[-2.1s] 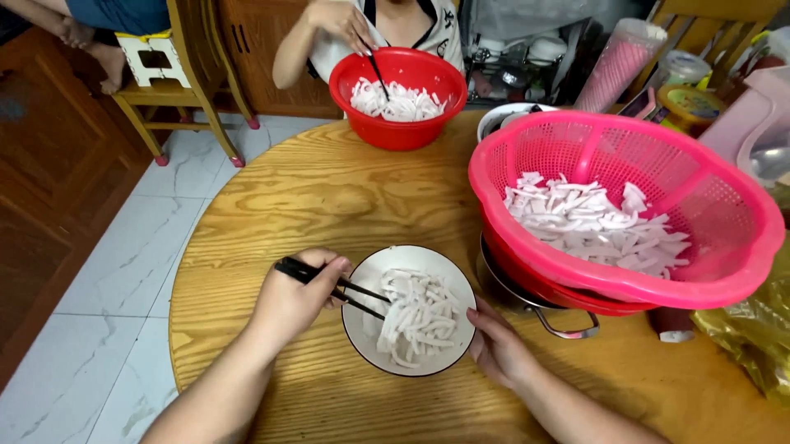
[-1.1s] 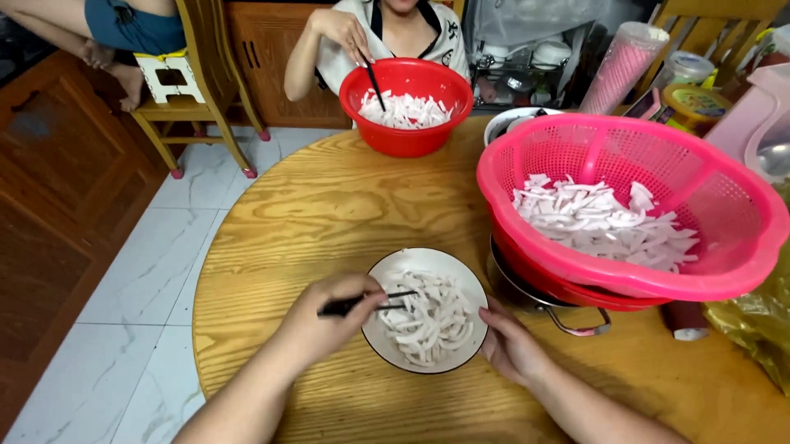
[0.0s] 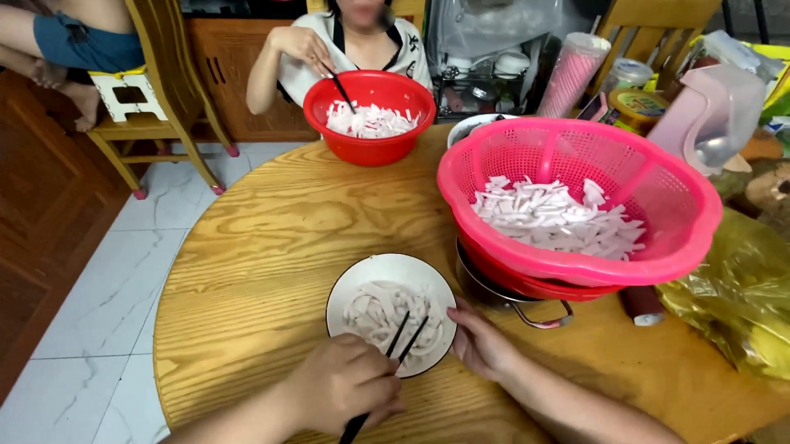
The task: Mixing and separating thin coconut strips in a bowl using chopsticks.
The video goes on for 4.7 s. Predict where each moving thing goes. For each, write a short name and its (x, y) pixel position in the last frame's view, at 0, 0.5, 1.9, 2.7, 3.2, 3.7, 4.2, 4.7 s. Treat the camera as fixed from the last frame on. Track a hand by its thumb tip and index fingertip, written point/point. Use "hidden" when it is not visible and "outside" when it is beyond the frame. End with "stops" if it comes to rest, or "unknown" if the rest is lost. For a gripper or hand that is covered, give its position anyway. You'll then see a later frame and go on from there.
pair of black chopsticks: (385, 374) (394, 381) (313, 297) (316, 279) (330, 322) (290, 324) (338, 333) (356, 338)
small portion of white coconut strips: (391, 319) (390, 317) (391, 315) (388, 319) (390, 311) (382, 304) stops
left hand: (413, 406)/(393, 390) (393, 420)/(392, 422) (310, 266)/(322, 282) (311, 252)/(322, 270) (339, 299)/(343, 315) (308, 316)/(304, 323) (349, 338)/(351, 331) (380, 354)/(367, 344)

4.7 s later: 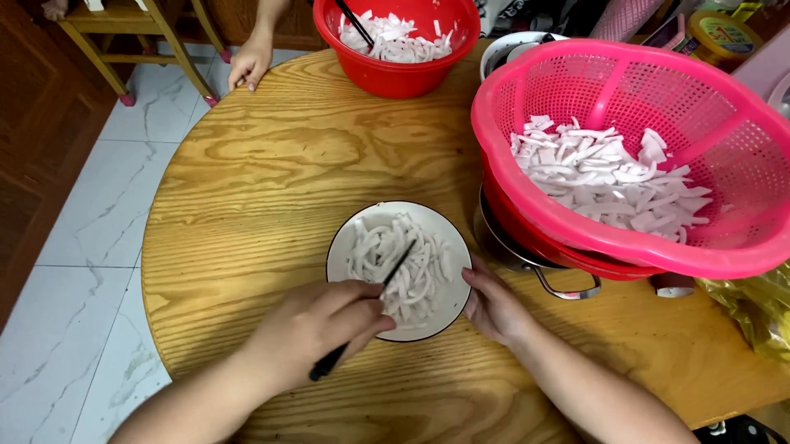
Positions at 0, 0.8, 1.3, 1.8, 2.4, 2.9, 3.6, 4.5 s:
pair of black chopsticks: (364, 308) (357, 360) (347, 297) (348, 328) (332, 250) (335, 254) (327, 253) (277, 248)
small portion of white coconut strips: (400, 269) (397, 270) (401, 275) (402, 277) (400, 279) (396, 279) (398, 282) (398, 286)
left hand: (391, 329)/(376, 316) (389, 376)/(377, 356) (379, 312)/(363, 299) (381, 334)/(376, 328) (327, 214)/(326, 214) (326, 213)/(327, 197) (323, 215)/(322, 201) (283, 232)/(280, 244)
right hand: (463, 275)/(449, 252) (462, 274)/(448, 252) (463, 272)/(449, 248) (465, 273)/(452, 249) (466, 268)/(448, 245) (469, 276)/(447, 247) (471, 264)/(448, 239) (472, 254)/(446, 241)

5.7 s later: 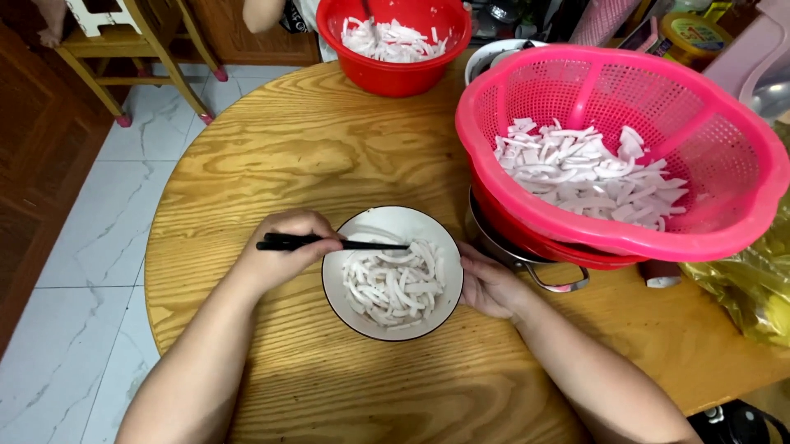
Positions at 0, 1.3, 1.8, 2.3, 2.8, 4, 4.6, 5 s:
pair of black chopsticks: (333, 244) (340, 264) (333, 290) (303, 255) (321, 246) (337, 268) (320, 284) (350, 265)
white bowl with dark rim: (393, 274) (394, 271) (395, 274) (396, 275) (396, 274) (404, 253) stops
small portion of white coconut strips: (393, 280) (392, 279) (392, 275) (395, 278) (398, 283) (403, 256) stops
left hand: (343, 244)/(334, 242) (345, 255)/(334, 262) (354, 300)/(345, 300) (315, 234)/(312, 251) (333, 205)/(325, 231) (350, 250)/(338, 262) (341, 260)/(329, 278) (365, 251)/(361, 258)

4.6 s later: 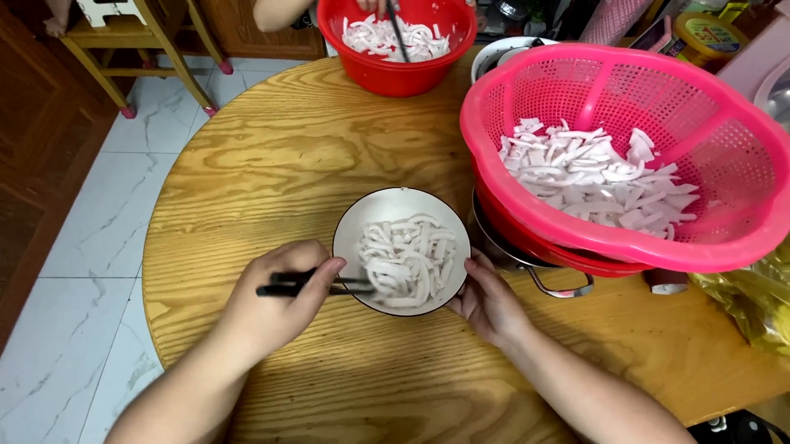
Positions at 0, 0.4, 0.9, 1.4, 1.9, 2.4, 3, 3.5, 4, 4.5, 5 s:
pair of black chopsticks: (316, 285) (347, 266) (385, 346) (373, 295) (345, 315) (362, 288) (310, 321) (377, 318) (375, 286) (374, 289) (399, 329)
left hand: (338, 261)/(325, 279) (363, 252)/(359, 259) (407, 372)/(387, 348) (400, 310)/(373, 306) (368, 313)/(342, 318) (393, 306)/(365, 292) (328, 314)/(319, 323) (414, 330)/(387, 318) (402, 302)/(383, 289) (396, 296)/(384, 292) (422, 355)/(406, 336)

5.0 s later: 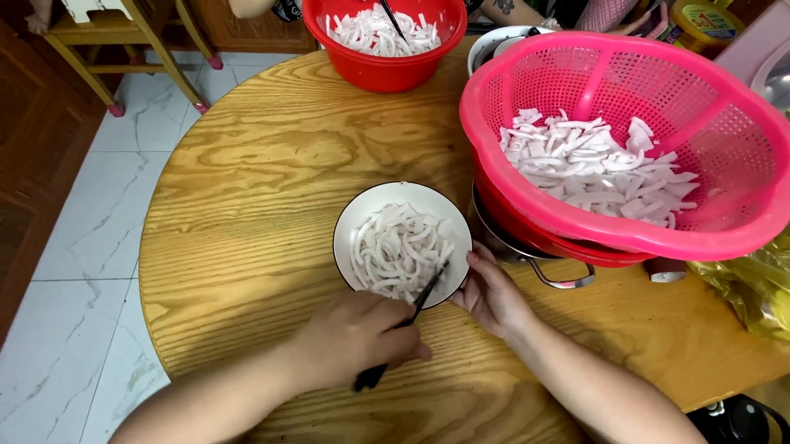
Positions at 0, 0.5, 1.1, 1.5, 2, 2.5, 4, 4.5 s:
pair of black chopsticks: (402, 326) (346, 284) (333, 286) (395, 329) (341, 293) (337, 293) (316, 225) (319, 217)
left hand: (426, 350)/(410, 332) (377, 288)/(350, 289) (353, 278)/(342, 288) (426, 332)/(397, 332) (375, 293)/(342, 298) (356, 283)/(334, 300) (310, 197)/(311, 213) (317, 200)/(314, 212)

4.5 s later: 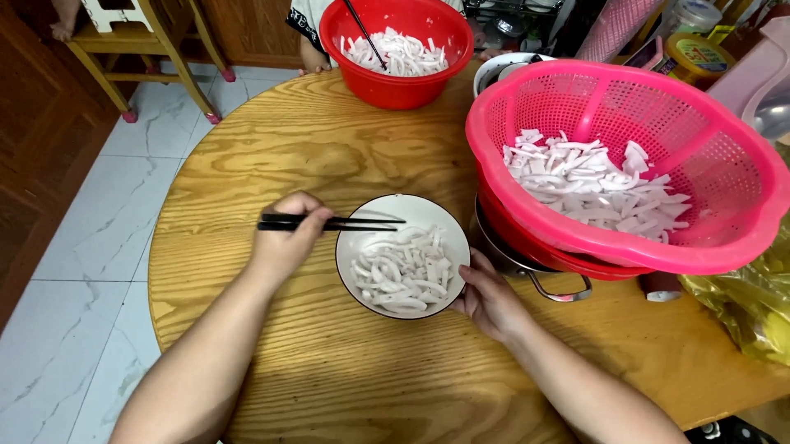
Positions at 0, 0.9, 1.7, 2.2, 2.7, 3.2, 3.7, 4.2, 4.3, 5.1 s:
pair of black chopsticks: (331, 223) (328, 263) (301, 240) (328, 242) (318, 256) (303, 291) (332, 288) (321, 298) (315, 296) (322, 289)
white bowl with dark rim: (402, 257) (399, 280) (403, 281) stops
small portion of white coconut strips: (402, 268) (402, 291) (396, 284) (392, 290) (384, 288) (386, 285) (390, 287) stops
left hand: (329, 208)/(326, 218) (336, 238)/(333, 251) (308, 215)/(301, 229) (327, 213)/(330, 232) (338, 240)/(310, 258) (328, 262)/(309, 283) (358, 272)/(346, 278) (350, 301)/(344, 299) (341, 289)/(334, 290) (334, 271)/(337, 279)

